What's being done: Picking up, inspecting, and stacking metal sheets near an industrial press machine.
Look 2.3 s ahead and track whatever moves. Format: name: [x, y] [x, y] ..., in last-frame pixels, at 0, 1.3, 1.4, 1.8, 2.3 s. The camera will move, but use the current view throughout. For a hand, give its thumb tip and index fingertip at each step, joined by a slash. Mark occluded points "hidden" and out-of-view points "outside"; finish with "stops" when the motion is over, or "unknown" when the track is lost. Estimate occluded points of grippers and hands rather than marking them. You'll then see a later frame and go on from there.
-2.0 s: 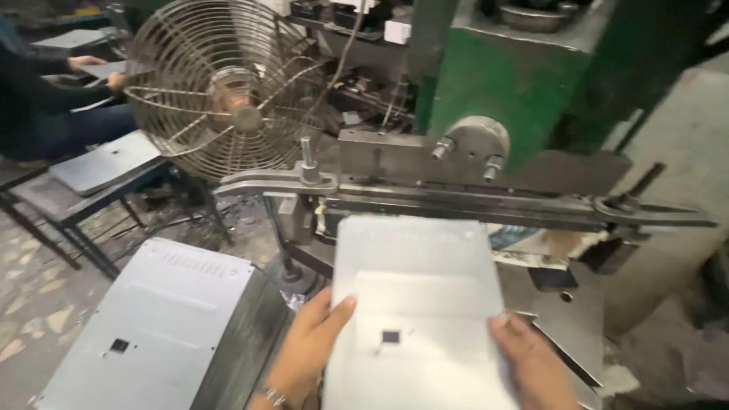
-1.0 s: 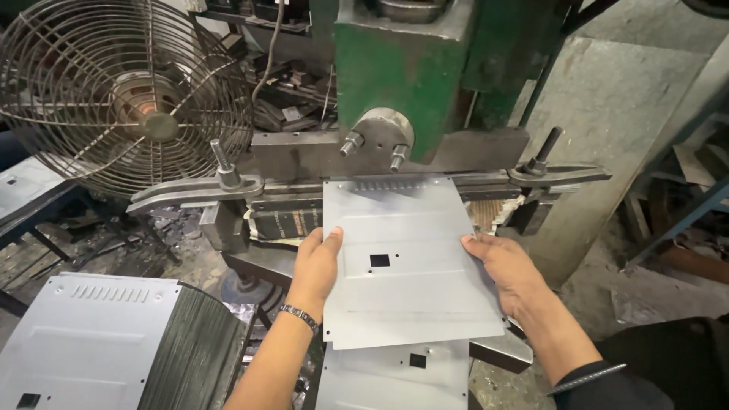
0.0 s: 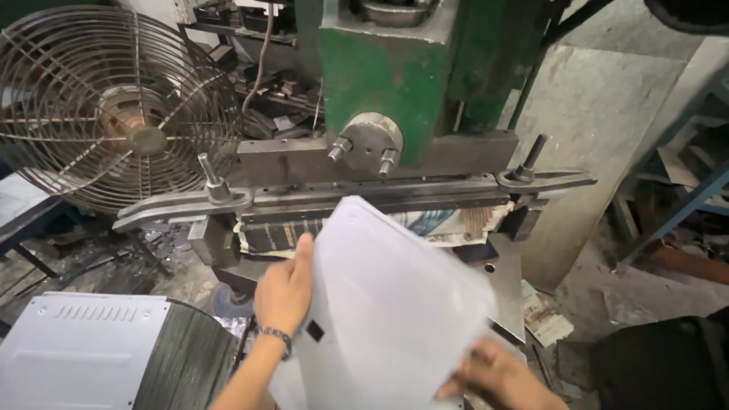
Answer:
grey vented metal sheet with square hole: [382, 313] [391, 271] [390, 272] [392, 272] [387, 282]
left hand: [307, 240]/[304, 271] [331, 248]/[337, 243] [331, 248]/[338, 245] [331, 248]/[335, 245] [328, 270]/[324, 259]
right hand: [451, 382]/[436, 374] [452, 265]/[439, 268] [452, 264]/[440, 268] [452, 264]/[442, 268] [445, 283]/[445, 275]

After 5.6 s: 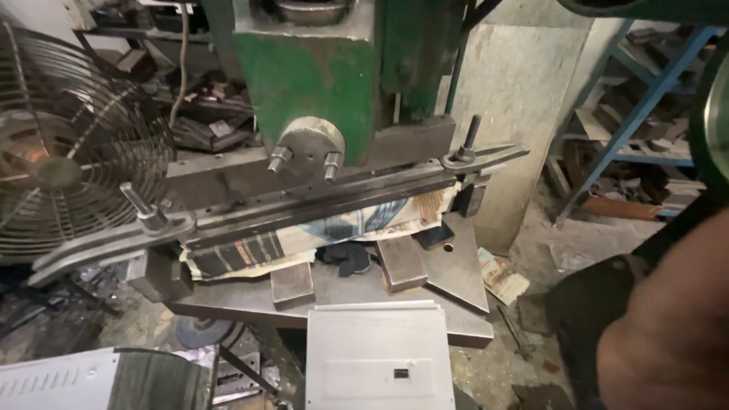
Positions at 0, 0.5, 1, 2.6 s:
grey vented metal sheet with square hole: [55, 385] [55, 385] [55, 385] outside

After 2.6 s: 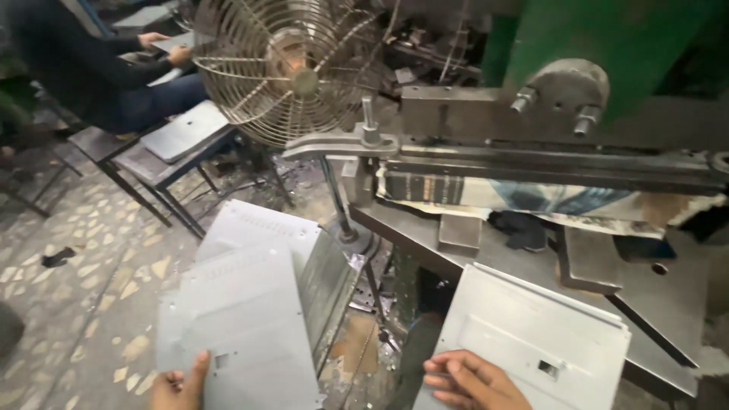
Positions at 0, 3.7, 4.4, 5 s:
grey vented metal sheet with square hole: [248, 339] [523, 297] [600, 258] [608, 260]
left hand: [202, 360]/[177, 382] [378, 255]/[379, 244] [490, 229]/[504, 228] [492, 227]/[508, 227]
right hand: [457, 360]/[439, 360] [588, 380]/[575, 380] [641, 251]/[618, 258] [641, 251]/[621, 257]

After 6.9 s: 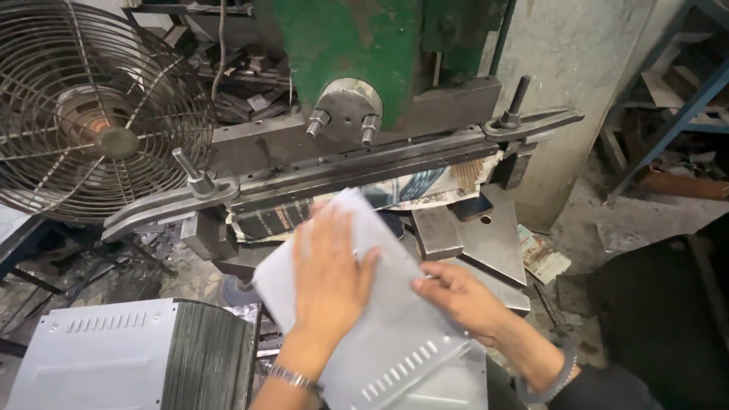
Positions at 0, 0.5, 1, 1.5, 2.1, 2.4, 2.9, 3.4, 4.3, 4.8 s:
grey vented metal sheet with square hole: [364, 307] [389, 258] [391, 240] [393, 238] [393, 238] [393, 241] [387, 238] [397, 297] [411, 342] [404, 341]
left hand: [377, 250]/[343, 208] [328, 260]/[337, 254] [333, 235]/[339, 230] [332, 230]/[340, 228] [333, 230]/[341, 227] [334, 232]/[342, 229] [330, 246]/[335, 243] [336, 299]/[321, 285] [353, 345]/[347, 349] [159, 323]/[107, 321]
right hand: [412, 286]/[404, 278] [457, 247]/[442, 245] [456, 225]/[444, 228] [457, 222]/[449, 224] [456, 221]/[450, 223] [457, 223]/[450, 225] [452, 225]/[445, 227] [463, 307]/[481, 299] [458, 340]/[457, 341] [459, 344]/[457, 344]

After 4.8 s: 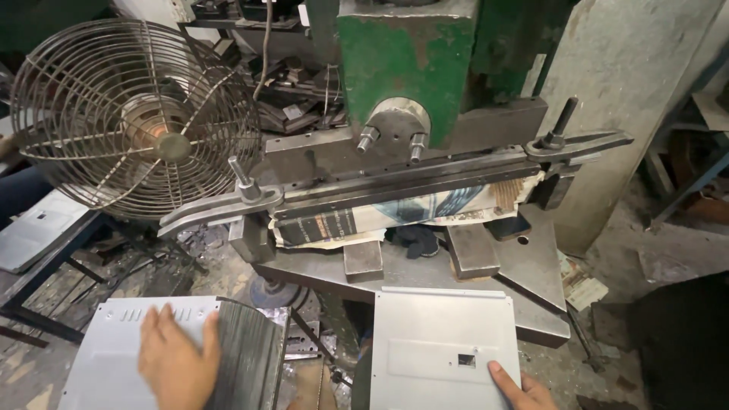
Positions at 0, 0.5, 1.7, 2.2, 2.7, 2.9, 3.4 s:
grey vented metal sheet with square hole: [139, 360] [140, 359] hidden hidden [91, 398] [137, 400] [139, 409]
left hand: [211, 315]/[166, 309] [213, 342]/[172, 331] unknown
right hand: [495, 365]/[492, 365] [493, 368]/[488, 364] [494, 369]/[493, 363] [502, 366]/[516, 363] [503, 341]/[516, 330] [438, 349]/[435, 344] [248, 393]/[240, 385]

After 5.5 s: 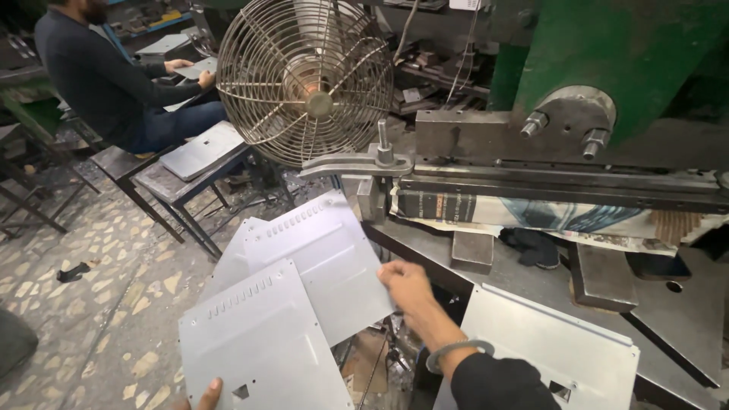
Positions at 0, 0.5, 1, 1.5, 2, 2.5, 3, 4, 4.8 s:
grey vented metal sheet with square hole: hidden hidden [314, 328] [571, 267] [583, 265] [575, 265] [511, 339] [584, 262] [584, 265]
right hand: [379, 269]/[376, 271] [384, 262]/[385, 267] [456, 294]/[440, 293] [643, 249]/[627, 254] [656, 244]/[646, 253] [656, 254]/[638, 257] [719, 299]/[624, 307] [667, 276]/[644, 278] [667, 274]/[645, 278]

